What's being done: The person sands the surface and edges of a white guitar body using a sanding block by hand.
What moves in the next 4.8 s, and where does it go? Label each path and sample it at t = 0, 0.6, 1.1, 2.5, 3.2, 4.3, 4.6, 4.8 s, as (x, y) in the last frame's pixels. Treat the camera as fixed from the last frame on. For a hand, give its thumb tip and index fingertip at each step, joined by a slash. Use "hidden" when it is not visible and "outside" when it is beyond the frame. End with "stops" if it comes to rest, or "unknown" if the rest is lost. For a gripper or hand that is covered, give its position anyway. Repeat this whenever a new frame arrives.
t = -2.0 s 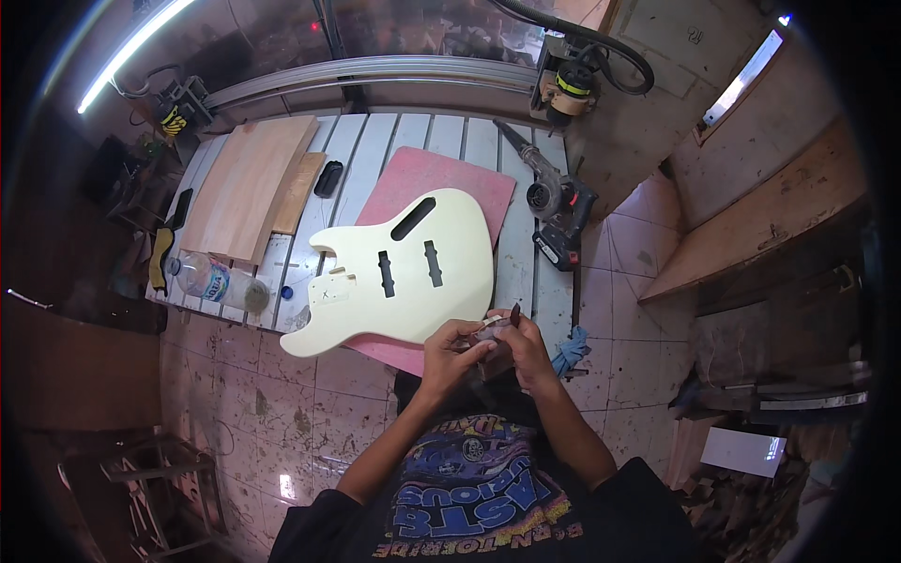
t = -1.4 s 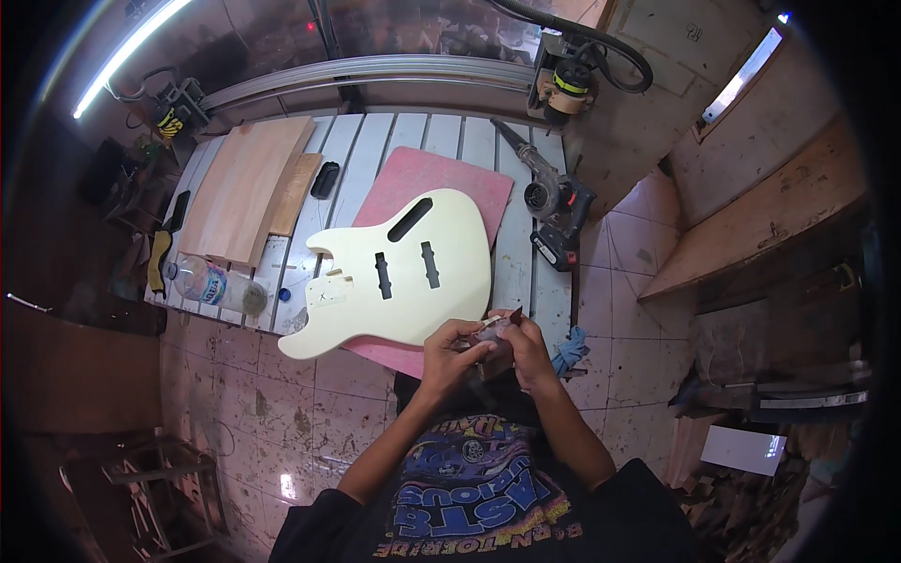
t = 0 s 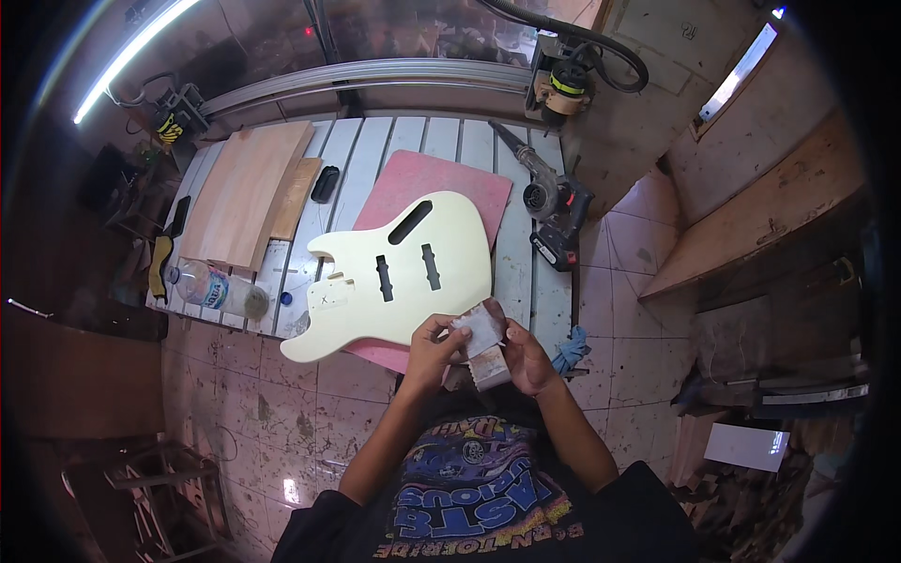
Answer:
sanding block wrapped in sandpaper: (483, 345) (485, 348) (481, 349) (473, 246) (417, 302) (395, 254) (412, 298) (397, 246)
left hand: (467, 332)/(463, 323) (464, 340)/(461, 321) (461, 344)/(459, 324) (369, 270)/(336, 258) (366, 266)/(335, 257) unknown
right hand: (509, 330)/(486, 310) (513, 320)/(479, 313) (493, 327)/(474, 318) (476, 277)/(467, 253) (421, 313)/(406, 298) (401, 273)/(389, 260) (415, 310)/(403, 297) (403, 265)/(392, 251)

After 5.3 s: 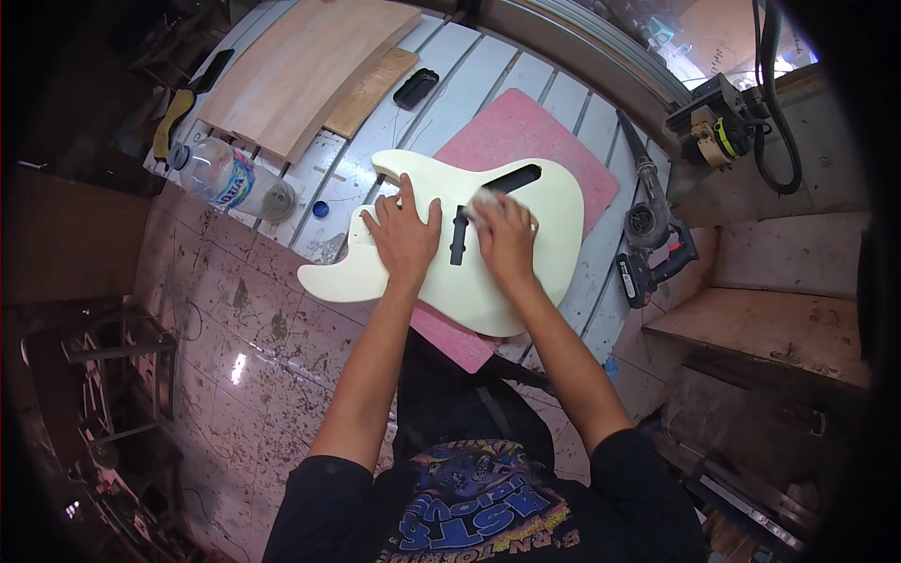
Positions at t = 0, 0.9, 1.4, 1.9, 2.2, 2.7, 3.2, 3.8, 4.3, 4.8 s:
sanding block wrapped in sandpaper: (483, 205) (516, 202) (508, 214) (506, 231) (510, 209) (523, 203) (533, 193) (520, 194) (514, 198) (488, 218)
right hand: (477, 236)/(472, 216) (509, 230)/(508, 204) (503, 238)/(499, 213) (505, 251)/(500, 227) (508, 237)/(504, 213) (515, 232)/(512, 207) (520, 223)/(521, 198) (517, 216)/(514, 193) (505, 221)/(503, 196) (498, 230)/(498, 205)

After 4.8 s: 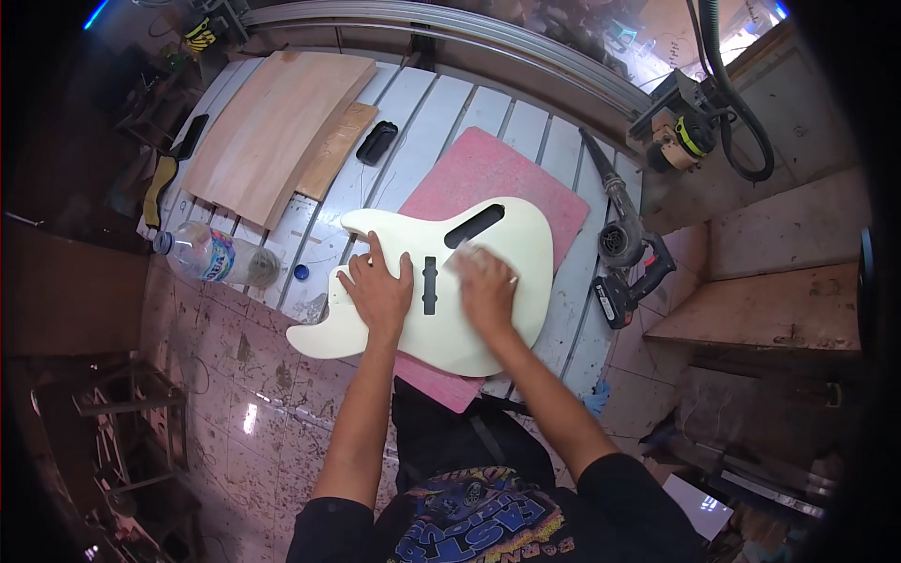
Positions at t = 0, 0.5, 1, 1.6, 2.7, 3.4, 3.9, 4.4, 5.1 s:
sanding block wrapped in sandpaper: (466, 260) (449, 267) (452, 263) (517, 212) (486, 238) (496, 226) (515, 213) (526, 205) (455, 291)
right hand: (477, 270)/(473, 246) (457, 278)/(448, 257) (461, 278)/(450, 257) (511, 234)/(510, 209) (484, 261)/(480, 237) (487, 254)/(483, 230) (502, 240)/(499, 214) (507, 234)/(506, 207) (466, 299)/(457, 274)

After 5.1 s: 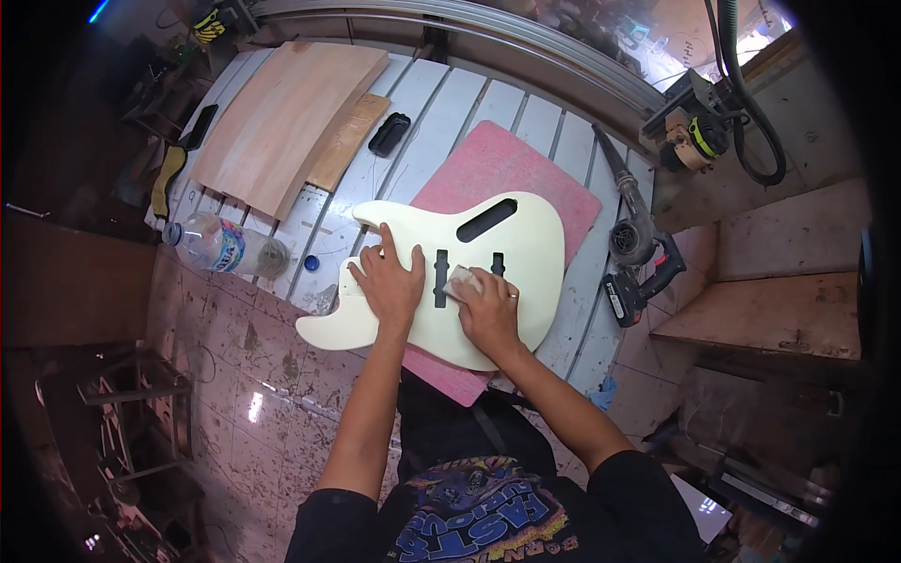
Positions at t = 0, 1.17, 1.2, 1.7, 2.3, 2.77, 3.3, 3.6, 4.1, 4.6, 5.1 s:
sanding block wrapped in sandpaper: (465, 284) (465, 243) (462, 248) (522, 366) (560, 366) stops
left hand: (419, 251)/(383, 227) (424, 248)/(388, 223) (423, 247)/(388, 223) (485, 286)/(469, 246) (492, 298)/(462, 244) (495, 353)/(472, 295) (500, 340)/(472, 281) (493, 345)/(466, 292) (376, 307)/(334, 289) (539, 376)/(545, 336) (485, 324)/(463, 287)
right hand: (475, 293)/(467, 268) (462, 263)/(455, 241) (462, 274)/(454, 254) (528, 358)/(521, 337) (578, 361)/(566, 339) (555, 366)/(569, 349) stops

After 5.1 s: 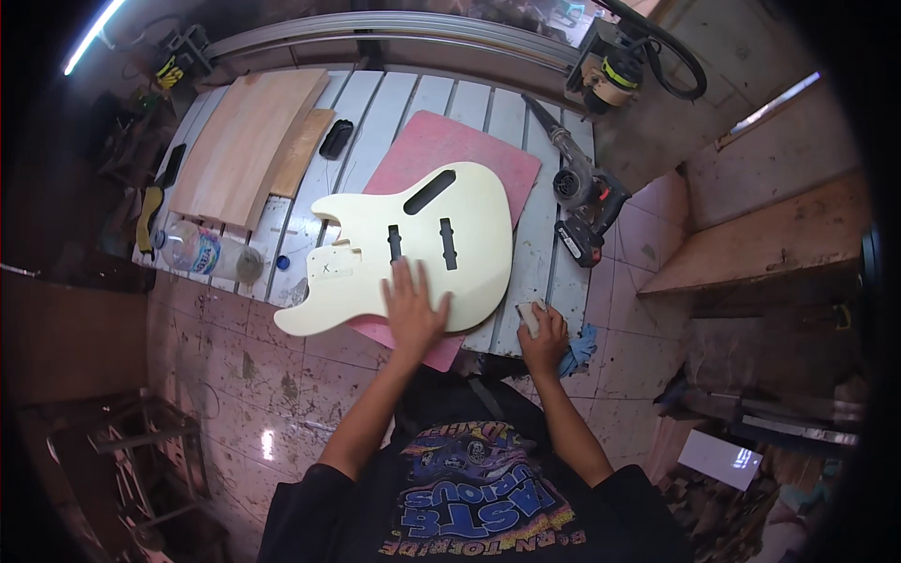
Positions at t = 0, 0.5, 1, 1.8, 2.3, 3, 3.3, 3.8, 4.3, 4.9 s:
sanding block wrapped in sandpaper: (531, 318) (521, 315) (490, 295) (494, 296) (462, 314) (503, 287) (467, 308) (511, 285) (508, 285) (418, 327)
left hand: (447, 292)/(419, 260) (493, 301)/(499, 270) (409, 218)/(387, 188) (416, 206)/(400, 195) (410, 207)/(399, 193) stops
right hand: (525, 327)/(535, 306) (512, 327)/(525, 307) (480, 305)/(492, 283) (472, 312)/(494, 296) (451, 319)/(470, 300) (484, 297)/(506, 278) (457, 319)/(475, 300) (485, 301)/(506, 283) (482, 302)/(500, 285) (416, 340)/(421, 317)

